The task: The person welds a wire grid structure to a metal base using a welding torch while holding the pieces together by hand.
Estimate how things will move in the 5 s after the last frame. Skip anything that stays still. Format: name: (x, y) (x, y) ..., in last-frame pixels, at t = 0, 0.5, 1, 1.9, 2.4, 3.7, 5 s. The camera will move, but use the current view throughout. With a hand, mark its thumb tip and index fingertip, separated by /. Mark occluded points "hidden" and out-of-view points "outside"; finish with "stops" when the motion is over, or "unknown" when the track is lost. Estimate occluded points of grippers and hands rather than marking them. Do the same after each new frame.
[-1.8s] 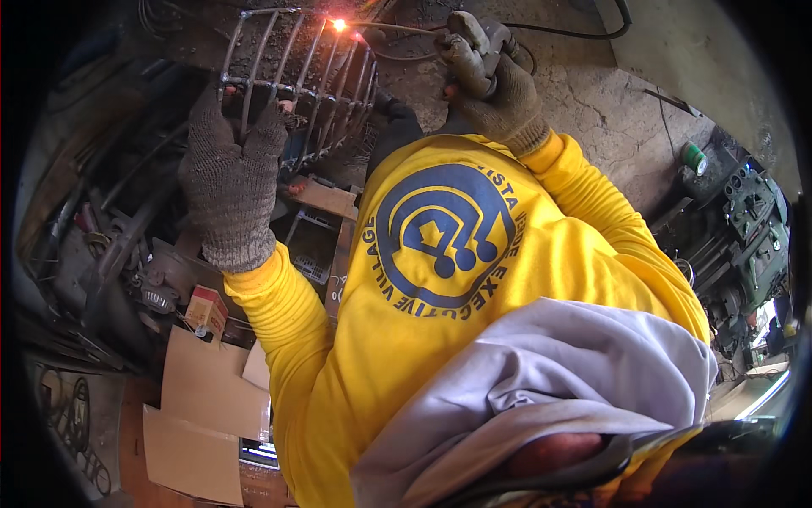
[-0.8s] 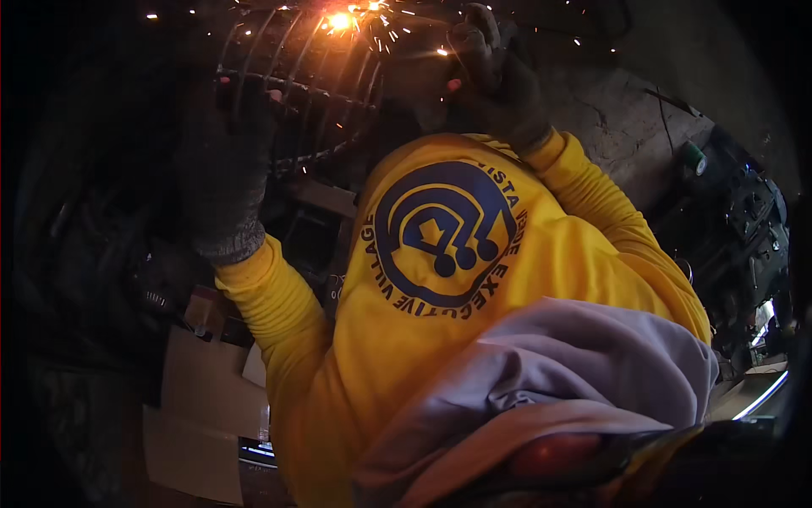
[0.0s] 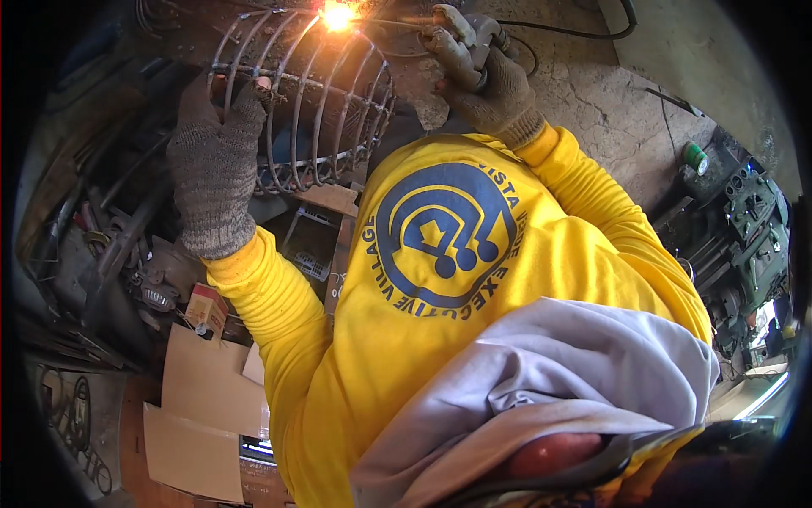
curved wire grid cage: (304, 95) (303, 101) (302, 104) (304, 103) (307, 106) stops
welding electrode holder with rod: (459, 46) (464, 47) (470, 48) (459, 52) hidden (455, 58) (489, 53)
left hand: (262, 85)/(218, 70) (230, 77)/(190, 53) (250, 109)/(232, 83) (236, 114)/(244, 79) (247, 102)/(237, 65) (254, 104)/(233, 83) (269, 99)/(234, 86)
right hand: (444, 89)/(446, 56) (444, 95)/(439, 66) (447, 96)/(440, 53) (440, 86)/(441, 55) (443, 101)/(437, 85) (445, 93)/(440, 51) (462, 101)/(480, 63)

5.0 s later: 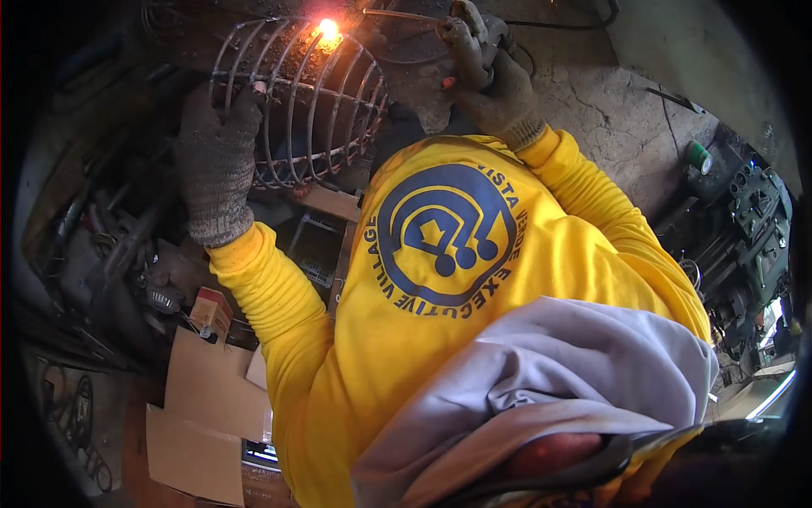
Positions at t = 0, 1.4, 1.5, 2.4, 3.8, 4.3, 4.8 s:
curved wire grid cage: (299, 99) (296, 90) (295, 90) (300, 84) stops
welding electrode holder with rod: (471, 43) hidden hidden (447, 50) (442, 47) (435, 44) (431, 43)
left hand: (259, 91)/(229, 81) (279, 98)/(236, 75) (277, 98)/(234, 75) (283, 92)/(240, 67) (285, 94)/(245, 72) (278, 95)/(242, 80) (276, 98)/(236, 82)
right hand: (447, 90)/(463, 54) (427, 83)/(430, 55) (430, 83)/(425, 62) (442, 94)/(435, 58) (437, 88)/(426, 48) (427, 89)/(433, 51) (427, 86)/(430, 57)

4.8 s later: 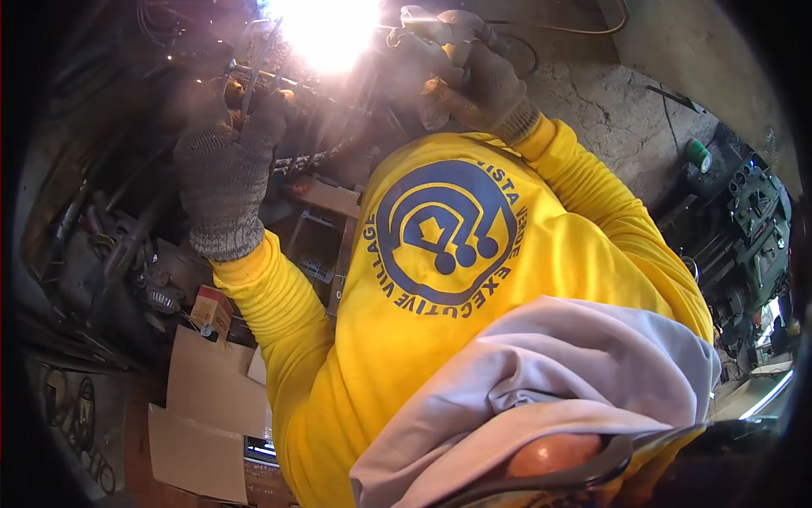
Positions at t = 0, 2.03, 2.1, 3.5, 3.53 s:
left hand: (277, 101)/(236, 84) (276, 96)/(254, 72) (283, 97)/(252, 71) (284, 90)/(243, 55) (282, 86)/(239, 51)
right hand: (432, 87)/(436, 58) (443, 88)/(424, 35) (439, 88)/(434, 44) (438, 89)/(427, 53) (438, 91)/(427, 54)

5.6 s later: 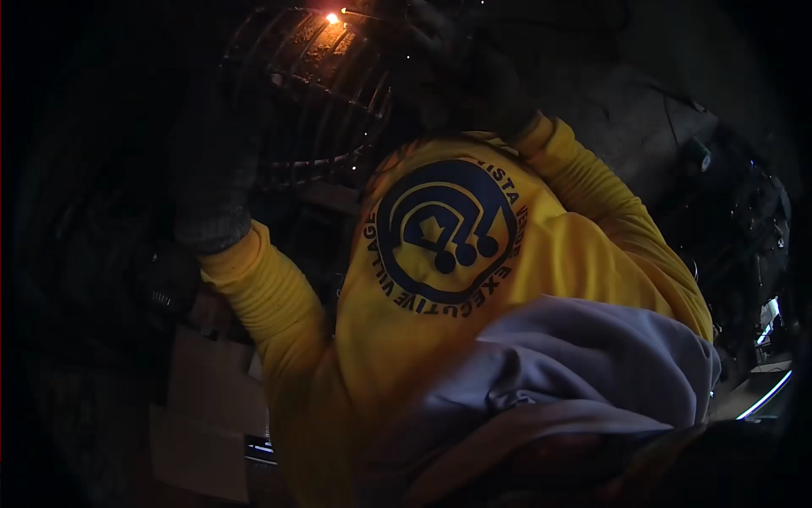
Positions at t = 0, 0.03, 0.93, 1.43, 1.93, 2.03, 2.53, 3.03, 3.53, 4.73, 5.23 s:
welding electrode holder with rod: (439, 36) (439, 36) (424, 42) (424, 45) (445, 51) (451, 46) (428, 35) hidden hidden (427, 47) (447, 43)
left hand: (258, 91)/(225, 62) (261, 91)/(226, 63) (274, 85)/(226, 76) (276, 88)/(229, 80) (266, 87)/(226, 88) (266, 87)/(231, 85) (280, 91)/(220, 82) (253, 106)/(228, 83) (247, 101)/(219, 78) (263, 92)/(224, 82) (263, 105)/(226, 74)
right hand: (442, 69)/(432, 51) (443, 71)/(434, 55) (424, 88)/(435, 47) (429, 82)/(438, 39) (429, 89)/(436, 45) (436, 83)/(438, 45) (427, 82)/(445, 42) (432, 78)/(432, 51) (464, 57)/(436, 40) (425, 81)/(429, 50) (438, 80)/(439, 40)

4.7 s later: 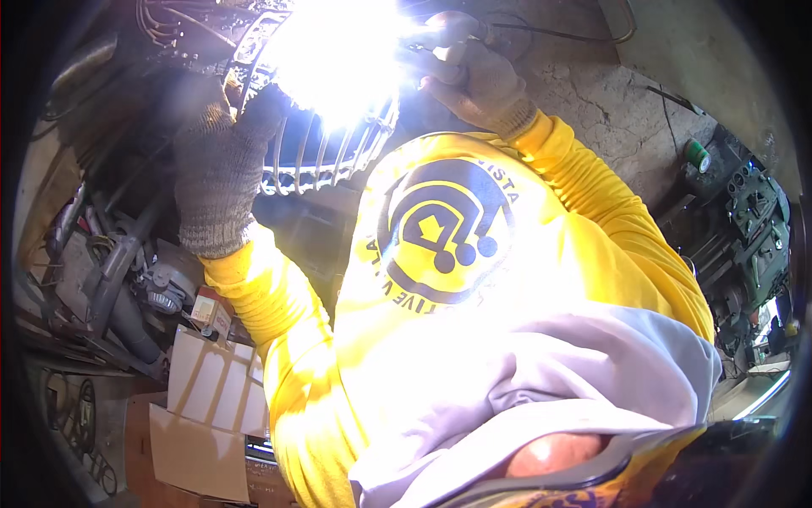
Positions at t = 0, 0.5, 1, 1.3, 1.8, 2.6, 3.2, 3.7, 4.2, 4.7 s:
curved wire grid cage: (312, 99) (308, 104) (310, 100) (315, 96) (333, 55) (287, 68) (333, 54) (343, 51) stops
welding electrode holder with rod: (431, 48) (452, 45) (474, 43) (482, 47) (501, 20) (446, 11) (453, 26) stops
left hand: (269, 91)/(229, 80) (269, 104)/(232, 72) (280, 106)/(244, 102) (298, 109)/(248, 101) (317, 58)/(275, 36) (271, 80)/(228, 49) (321, 62)/(277, 48) (332, 60)/(278, 35) (334, 58)/(281, 44) (317, 53)/(278, 34)
right hand: (429, 82)/(433, 52) (443, 82)/(445, 42) (458, 89)/(473, 50) (464, 91)/(476, 57) (473, 71)/(494, 37) (450, 72)/(458, 36) (449, 79)/(467, 43) (452, 85)/(470, 43) (449, 81)/(472, 38) (454, 76)/(450, 38)

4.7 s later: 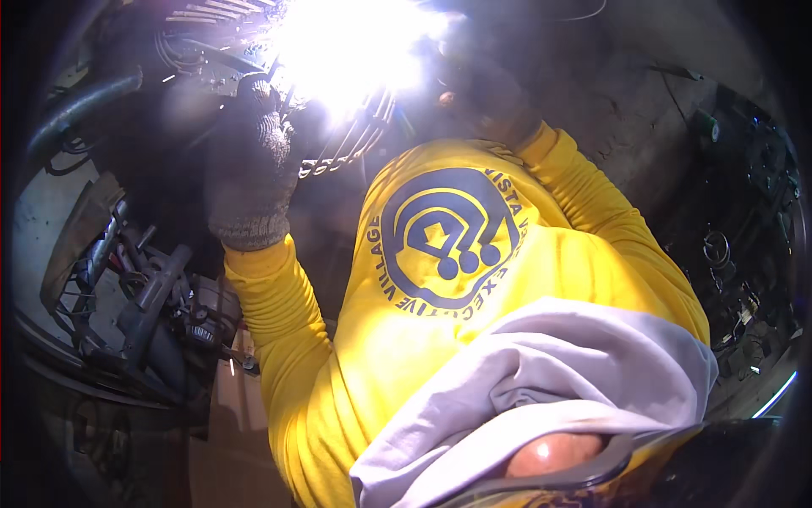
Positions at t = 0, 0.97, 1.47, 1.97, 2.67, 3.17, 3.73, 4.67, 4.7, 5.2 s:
curved wire grid cage: (331, 91) (332, 94) (334, 95) (330, 93) (323, 97) (322, 98) (319, 98) (311, 111) (311, 112) hidden
welding electrode holder with rod: (435, 48) (436, 49) hidden hidden (422, 48) hidden hidden (418, 60) (418, 60) hidden
left hand: (308, 98)/(271, 86) (327, 106)/(271, 86) (302, 114)/(276, 94) (251, 119)/(234, 90) (309, 107)/(267, 81) (267, 118)/(239, 99) (281, 107)/(260, 81) (281, 115)/(255, 109) (281, 114)/(255, 109) (284, 109)/(252, 97)
right hand: (442, 97)/(429, 61) (438, 108)/(454, 56) (443, 93)/(432, 51) (443, 92)/(435, 51) (430, 108)/(441, 60) (430, 102)/(415, 68) (439, 98)/(430, 46) (413, 113)/(420, 63) (412, 114)/(418, 62) (420, 109)/(417, 72)

